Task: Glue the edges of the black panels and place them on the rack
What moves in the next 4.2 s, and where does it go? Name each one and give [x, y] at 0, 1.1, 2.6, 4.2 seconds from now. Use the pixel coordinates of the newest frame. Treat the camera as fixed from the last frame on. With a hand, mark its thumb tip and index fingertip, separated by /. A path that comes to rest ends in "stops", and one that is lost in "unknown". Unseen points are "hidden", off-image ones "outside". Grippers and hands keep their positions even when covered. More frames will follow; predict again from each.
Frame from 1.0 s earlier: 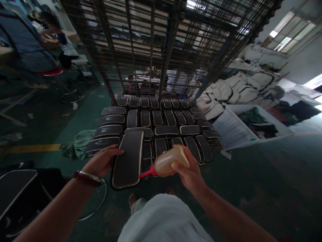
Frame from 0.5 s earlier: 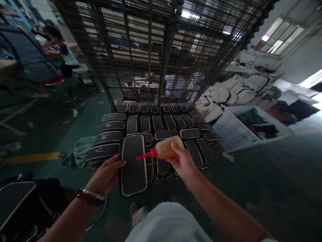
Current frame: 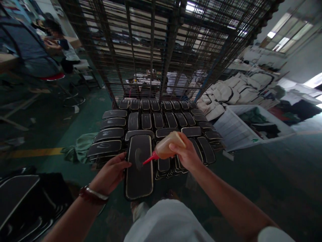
glue squeeze bottle with red nozzle: [168, 147] [200, 157] [164, 157] [167, 150]
black panel with white edging: [139, 166] [146, 159] [143, 168] [143, 168]
black panel with white edging: hidden hidden outside [45, 205]
left hand: [136, 165]/[136, 156] [144, 156]/[143, 156] outside [37, 203]/[53, 185]
right hand: [167, 147]/[170, 138] [203, 154]/[201, 153] [166, 158]/[166, 153] [172, 148]/[173, 142]

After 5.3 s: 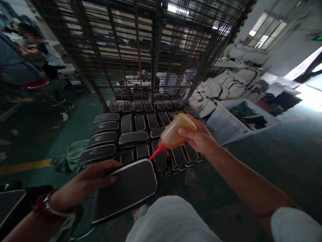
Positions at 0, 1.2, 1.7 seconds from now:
glue squeeze bottle with red nozzle: [175, 133] [172, 136] [167, 142]
black panel with white edging: [126, 190] [118, 177] [119, 179]
left hand: [121, 176]/[125, 168] [111, 175]/[112, 165] [115, 175]/[114, 166]
right hand: [179, 130]/[177, 121] [177, 130]/[177, 130] [170, 138]/[172, 134]

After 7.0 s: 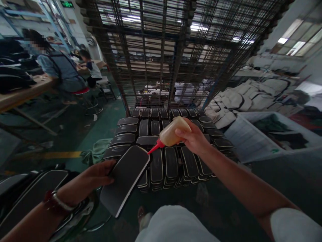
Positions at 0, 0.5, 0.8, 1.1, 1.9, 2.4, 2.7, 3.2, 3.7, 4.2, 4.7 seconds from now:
glue squeeze bottle with red nozzle: [173, 133] [172, 135] [173, 136] [175, 138] [175, 148] [171, 160] [170, 168] [168, 172] [166, 146] [170, 146] [181, 157]
black panel with white edging: [126, 179] [128, 181] [130, 180] [132, 180] [136, 178] [136, 178] [135, 176] [130, 172] [146, 171] [145, 172] [129, 172]
left hand: [118, 180]/[128, 169] [120, 181]/[128, 168] [123, 180]/[131, 170] [125, 178]/[132, 168] [134, 172]/[136, 164] [137, 169]/[138, 160] [134, 168]/[136, 160] [126, 167]/[125, 162] [142, 171]/[141, 161] [141, 170]/[139, 162] [128, 175]/[126, 168]
right hand: [175, 131]/[175, 121] [173, 135]/[174, 125] [174, 136]/[175, 126] [177, 135]/[179, 129] [177, 144]/[179, 141] [173, 158]/[175, 148] [171, 170]/[172, 152] [170, 172]/[172, 160] [166, 143]/[171, 137] [170, 150]/[174, 138] [182, 153]/[182, 154]

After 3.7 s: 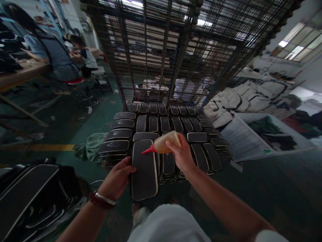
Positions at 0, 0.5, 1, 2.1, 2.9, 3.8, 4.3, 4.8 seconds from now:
glue squeeze bottle with red nozzle: [166, 144] [170, 145] [179, 156] [193, 165] hidden hidden [247, 187] [241, 195]
black panel with white edging: [144, 169] [143, 171] [125, 169] hidden hidden hidden hidden hidden
hinged wire rack shelf: [180, 52] [180, 52] [180, 52] [180, 52] outside [193, 66] [187, 121] [169, 138]
left hand: [139, 169]/[139, 158] [138, 169]/[137, 160] [124, 172]/[122, 165] unknown
right hand: [167, 141]/[171, 135] [170, 149]/[175, 136] [181, 151]/[181, 153] [195, 162]/[195, 164] unknown

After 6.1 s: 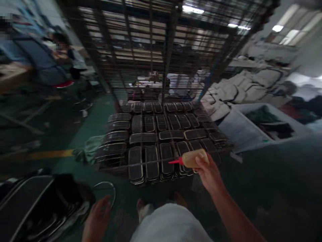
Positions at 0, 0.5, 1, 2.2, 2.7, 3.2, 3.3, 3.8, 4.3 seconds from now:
glue squeeze bottle with red nozzle: [193, 159] hidden hidden hidden [168, 121] [176, 124] [177, 125] [176, 129] [178, 135]
black panel with white edging: hidden outside outside outside [95, 191] [119, 189] [124, 189] [122, 189] [120, 182]
left hand: [113, 202]/[116, 199] outside outside outside [90, 183]/[97, 172] unknown

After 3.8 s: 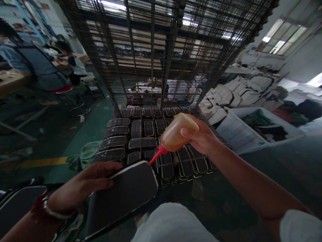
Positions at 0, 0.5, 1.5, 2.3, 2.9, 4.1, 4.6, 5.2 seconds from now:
glue squeeze bottle with red nozzle: [177, 134] [179, 140] [176, 141] [167, 170] [169, 158] [164, 158] [148, 166] [162, 174]
black panel with white edging: [122, 198] [120, 191] [124, 185] [121, 182] [118, 168] [112, 153] [137, 151] [141, 168]
left hand: [118, 182]/[128, 173] [113, 175]/[120, 166] [122, 170]/[123, 161] [119, 167]/[118, 159] [107, 166]/[108, 158] [108, 165]/[101, 162] [141, 162]/[139, 155] [128, 164]/[133, 160]
right hand: [181, 130]/[178, 121] [184, 136]/[179, 126] [180, 137]/[179, 133] [173, 172]/[170, 149] [174, 159]/[175, 140] [172, 152]/[169, 148] [157, 159]/[151, 157] [164, 163]/[157, 161]

